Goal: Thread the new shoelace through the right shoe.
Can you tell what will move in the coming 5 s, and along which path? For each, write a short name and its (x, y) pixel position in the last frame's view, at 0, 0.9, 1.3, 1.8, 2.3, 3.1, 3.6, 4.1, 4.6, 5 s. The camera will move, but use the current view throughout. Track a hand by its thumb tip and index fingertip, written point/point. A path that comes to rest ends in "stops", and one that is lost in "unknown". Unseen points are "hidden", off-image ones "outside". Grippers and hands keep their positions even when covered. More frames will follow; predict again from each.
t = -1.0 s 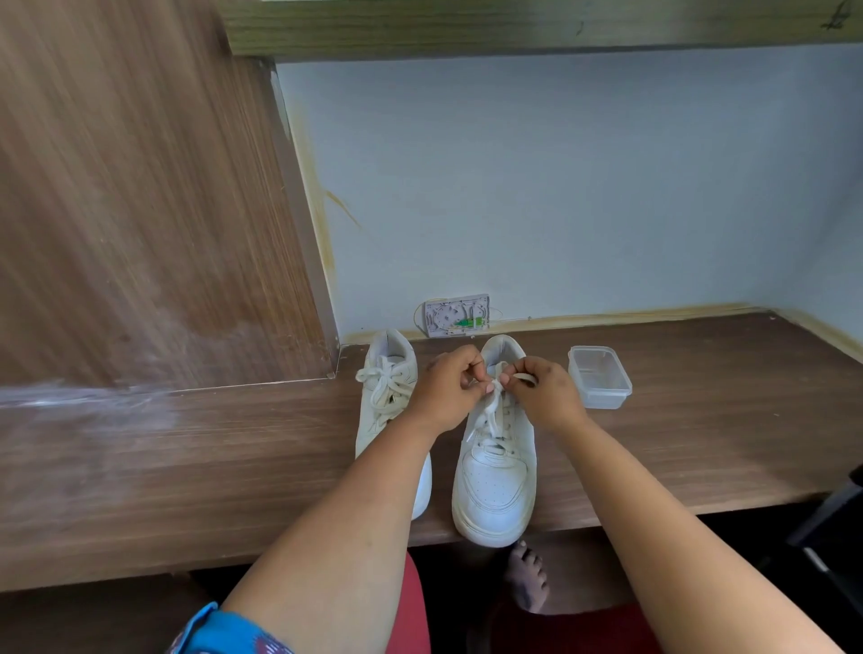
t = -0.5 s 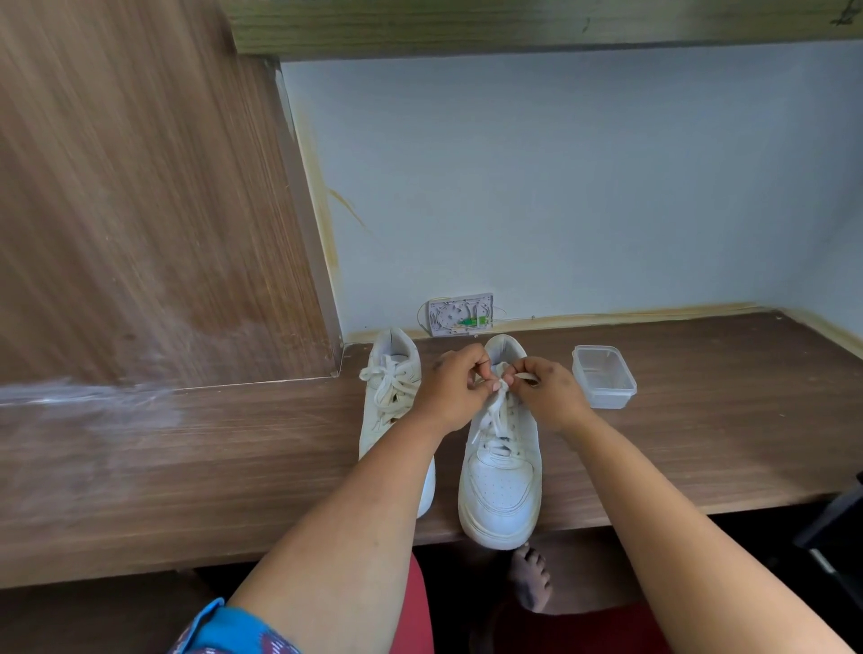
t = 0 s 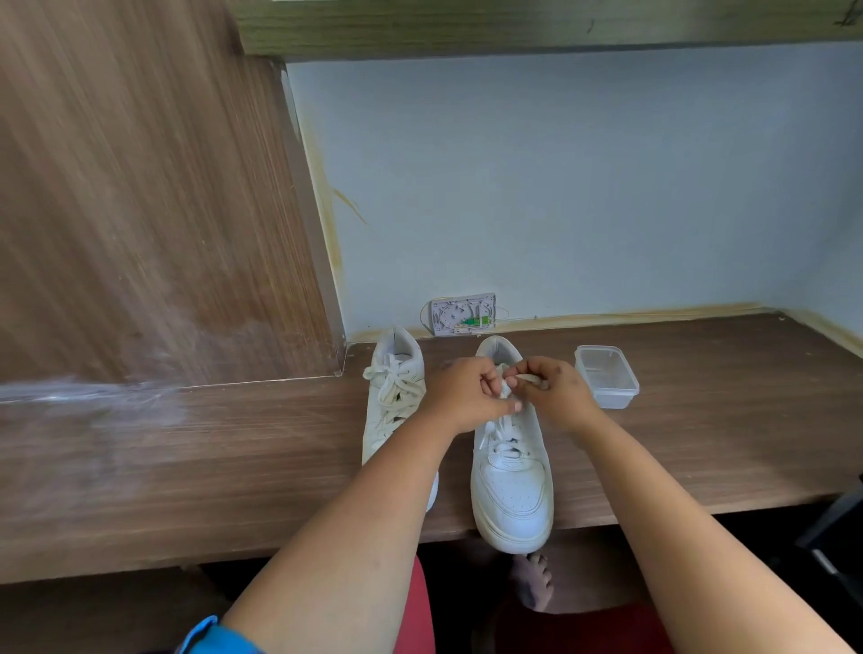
left hand: (515, 405)/(497, 393) (500, 385)/(498, 385) (502, 390)/(493, 376) (495, 392)/(489, 397) (481, 375)/(498, 377) (494, 381)/(493, 383) (496, 385)/(495, 386) (494, 385)/(500, 377) (492, 384)/(498, 379) (486, 375)/(491, 373)
right hand: (511, 381)/(507, 380) (510, 382)/(507, 384) (512, 387)/(508, 385) (508, 389)/(504, 376) (494, 407)/(506, 407) (498, 398)/(506, 401) (524, 458)/(543, 445) (518, 384)/(508, 373) (523, 371)/(521, 350) (502, 390)/(502, 385)

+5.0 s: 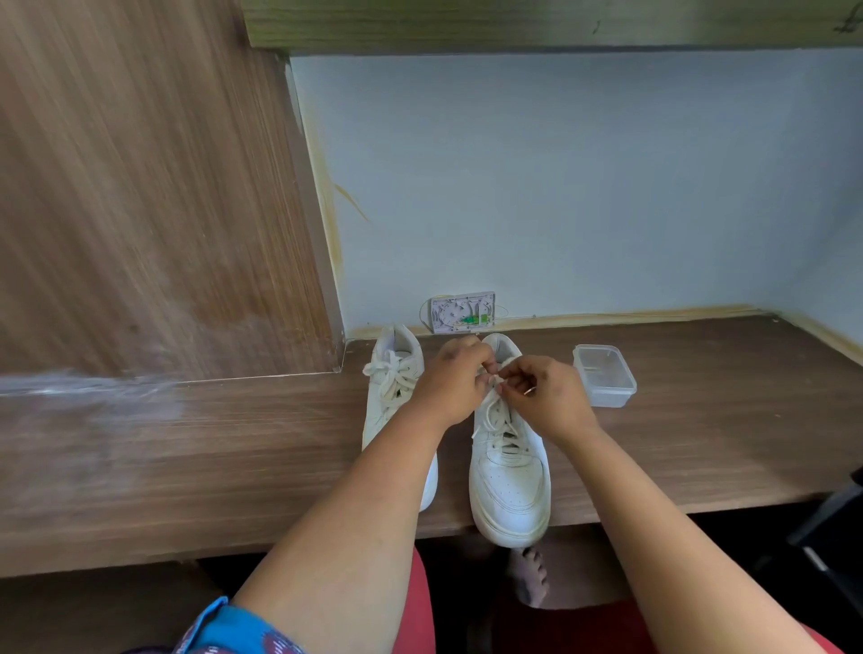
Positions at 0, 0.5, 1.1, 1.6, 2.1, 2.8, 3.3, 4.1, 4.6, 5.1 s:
white sneaker: (510, 450) (510, 450) (510, 450) (510, 450) (510, 450) (483, 395) (420, 388) (608, 336) outside outside
white sneaker: (392, 405) (392, 405) (392, 405) (392, 405) (392, 405) (468, 459) (466, 438) (702, 389) outside outside
left hand: (486, 373)/(491, 370) (497, 379)/(501, 372) (487, 384)/(491, 382) (492, 369)/(495, 372) (489, 366)/(480, 340) (417, 448)/(416, 448) (440, 420)/(418, 411) (588, 403)/(598, 401) outside outside
right hand: (502, 387)/(502, 383) (510, 391)/(516, 378) (515, 395)/(521, 372) (502, 399)/(517, 398) (494, 392)/(522, 384) (432, 459)/(474, 361) (492, 400)/(475, 363) (657, 459)/(680, 423) outside outside

